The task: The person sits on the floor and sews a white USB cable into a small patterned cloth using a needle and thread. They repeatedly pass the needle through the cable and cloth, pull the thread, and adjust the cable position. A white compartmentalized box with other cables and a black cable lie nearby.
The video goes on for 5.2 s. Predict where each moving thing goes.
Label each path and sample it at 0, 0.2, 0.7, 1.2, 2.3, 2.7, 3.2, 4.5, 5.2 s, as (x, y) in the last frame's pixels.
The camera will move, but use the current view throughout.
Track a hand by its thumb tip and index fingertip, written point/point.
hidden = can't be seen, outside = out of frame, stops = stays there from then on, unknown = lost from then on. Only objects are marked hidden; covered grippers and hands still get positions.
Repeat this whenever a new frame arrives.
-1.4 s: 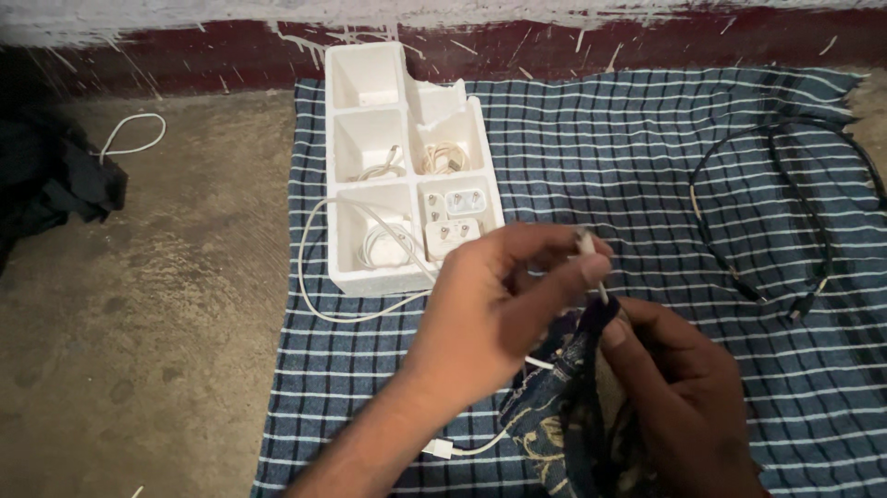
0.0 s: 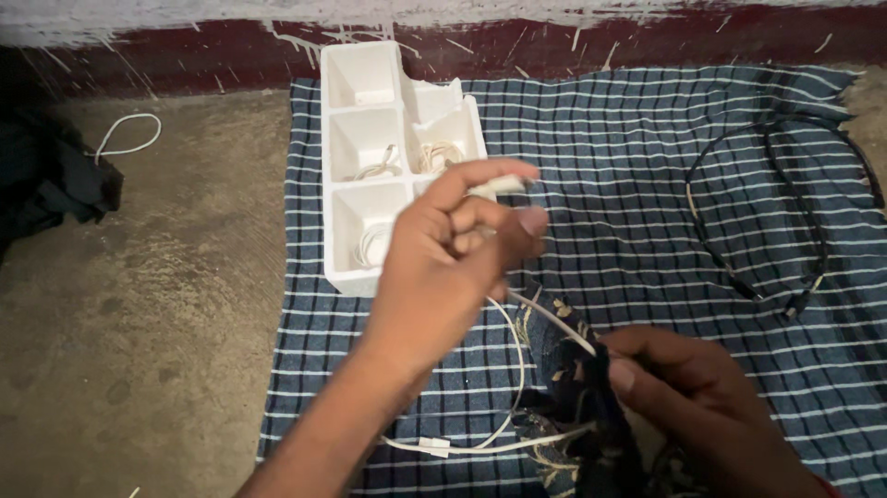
white USB cable: (534, 307) (584, 324) (523, 245) (519, 357) (579, 389) (581, 400) (573, 430) (532, 440) (565, 359)
dark floral patterned cloth: (582, 408) (595, 412) (587, 392) (574, 404) (582, 425) (582, 430) (585, 428) (604, 402) (593, 415)
left hand: (544, 227)/(538, 188) (597, 289)/(588, 271) (456, 180)/(464, 173) (499, 181)/(572, 216) (588, 291)/(559, 321) (601, 331)/(582, 350) (611, 338)/(569, 365) (587, 388)/(549, 390) (588, 316)/(554, 349)
right hand: (613, 365)/(585, 371) (627, 354)/(602, 365) (630, 342)/(603, 350) (595, 359)/(574, 356) (612, 356)/(594, 355) (619, 358)/(601, 341) (618, 379)/(610, 370) (634, 364)/(621, 352) (624, 360)/(605, 351)

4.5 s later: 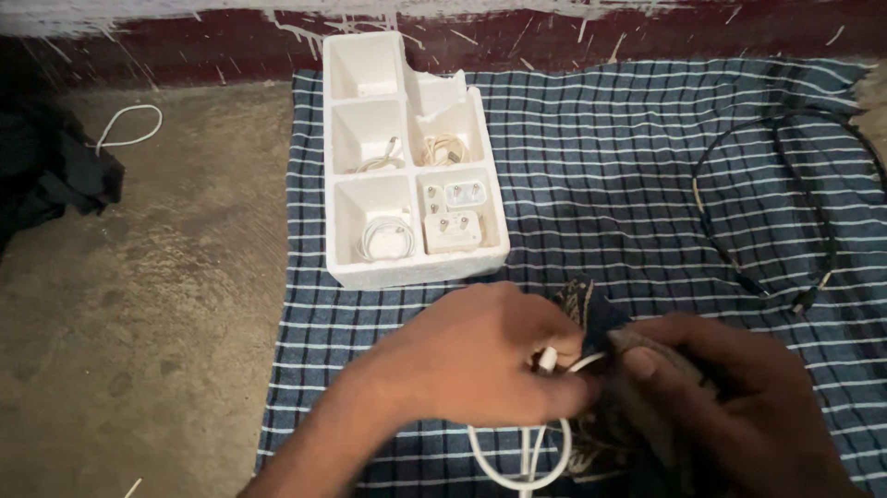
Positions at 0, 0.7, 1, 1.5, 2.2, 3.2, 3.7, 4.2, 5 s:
white USB cable: (538, 440) (572, 359) (564, 364) (557, 359) (559, 337) (572, 346) (592, 337) (553, 313) (558, 263)
dark floral patterned cloth: (610, 401) (600, 414) (593, 420) (580, 419) (629, 380) (613, 407) (691, 377) (679, 377) (593, 404)
left hand: (596, 388)/(556, 390) (598, 315)/(562, 349) (611, 309)/(526, 351) (602, 291)/(545, 351) (585, 269)/(541, 326) (596, 302)/(520, 336) (544, 380)/(508, 338) (513, 371)/(495, 345) (580, 278)/(595, 271)
right hand: (642, 364)/(628, 351) (631, 359)/(612, 349) (615, 363)/(605, 344) (595, 366)/(583, 349) (685, 314)/(667, 308) (639, 345)/(647, 354) (842, 281)/(828, 262) (797, 282)/(783, 287) (621, 346)/(616, 336)

